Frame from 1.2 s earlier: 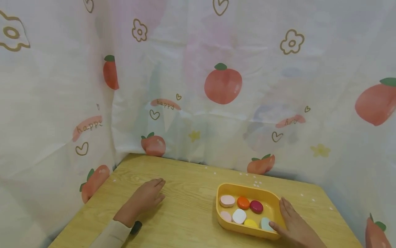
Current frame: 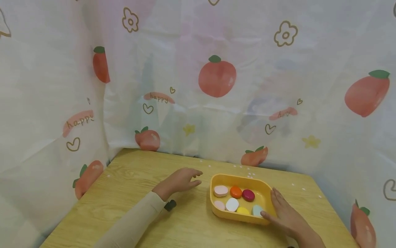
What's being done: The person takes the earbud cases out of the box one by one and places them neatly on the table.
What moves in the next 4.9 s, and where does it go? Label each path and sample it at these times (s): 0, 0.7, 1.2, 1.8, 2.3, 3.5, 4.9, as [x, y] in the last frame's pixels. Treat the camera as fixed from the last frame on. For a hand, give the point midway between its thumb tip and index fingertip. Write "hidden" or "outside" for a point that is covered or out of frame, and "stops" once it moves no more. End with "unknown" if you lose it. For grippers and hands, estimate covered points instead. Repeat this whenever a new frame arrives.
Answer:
pale pink oval earbud case: [221, 190] [221, 190] [221, 190] [222, 192] hidden hidden [233, 194]
left hand: [209, 178] [223, 180] [230, 186] [233, 188] [233, 192] [234, 197] [241, 194]

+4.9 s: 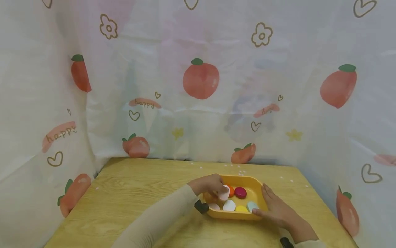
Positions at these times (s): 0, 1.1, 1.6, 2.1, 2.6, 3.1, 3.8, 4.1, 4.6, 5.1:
pale pink oval earbud case: [223, 193] [218, 185] [208, 183] [198, 184] [189, 185] [187, 189] stops
left hand: [233, 192] [226, 182] [217, 179] [208, 180] [199, 182] [196, 184] [197, 185] [196, 186] [196, 186] [194, 179]

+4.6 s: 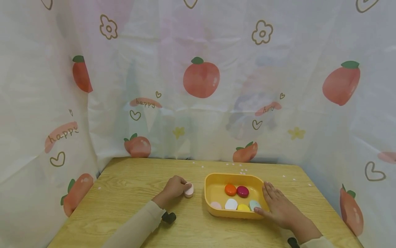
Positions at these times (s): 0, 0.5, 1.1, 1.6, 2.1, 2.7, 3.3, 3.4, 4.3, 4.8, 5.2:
orange round earbud case: [230, 189] [230, 189] [230, 189] [230, 189] [230, 189] [230, 189] [230, 189] [230, 189] [236, 196] stops
left hand: [197, 186] [195, 178] [207, 173] [217, 171] [228, 172] [235, 177] [237, 182] [237, 183] [242, 194] stops

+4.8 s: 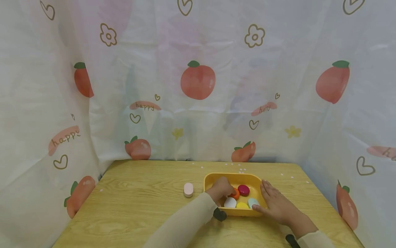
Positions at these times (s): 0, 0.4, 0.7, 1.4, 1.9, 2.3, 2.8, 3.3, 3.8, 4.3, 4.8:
orange round earbud case: [235, 194] [235, 194] [235, 194] [233, 187] [230, 184] [227, 182] [221, 181] [215, 181] [206, 181] [195, 180] [187, 182]
left hand: [240, 192] [241, 190] [241, 189] [240, 184] [237, 180] [235, 178] [230, 178] [223, 177] [214, 177] [204, 177] [196, 179]

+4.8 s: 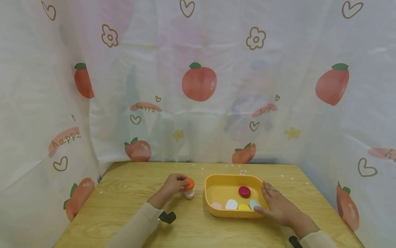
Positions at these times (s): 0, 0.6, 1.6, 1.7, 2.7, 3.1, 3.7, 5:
orange round earbud case: [188, 184] [179, 187] [179, 192] [180, 192] stops
left hand: [197, 180] [187, 184] [187, 188] [187, 188] [188, 189] [188, 188] [187, 185] [212, 174]

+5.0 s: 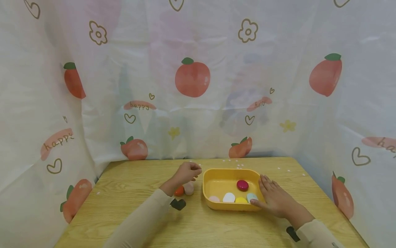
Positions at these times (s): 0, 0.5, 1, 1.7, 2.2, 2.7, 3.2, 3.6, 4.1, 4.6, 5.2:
magenta round earbud case: [243, 185] [243, 185] [243, 185] [243, 185] [243, 185] [243, 185] [243, 185] [243, 186] [246, 188] [248, 190] [253, 191]
left hand: [209, 170] [217, 170] [225, 169] [233, 170] [237, 171] [242, 174] [245, 179] [247, 182] [251, 185] [253, 187] [258, 188]

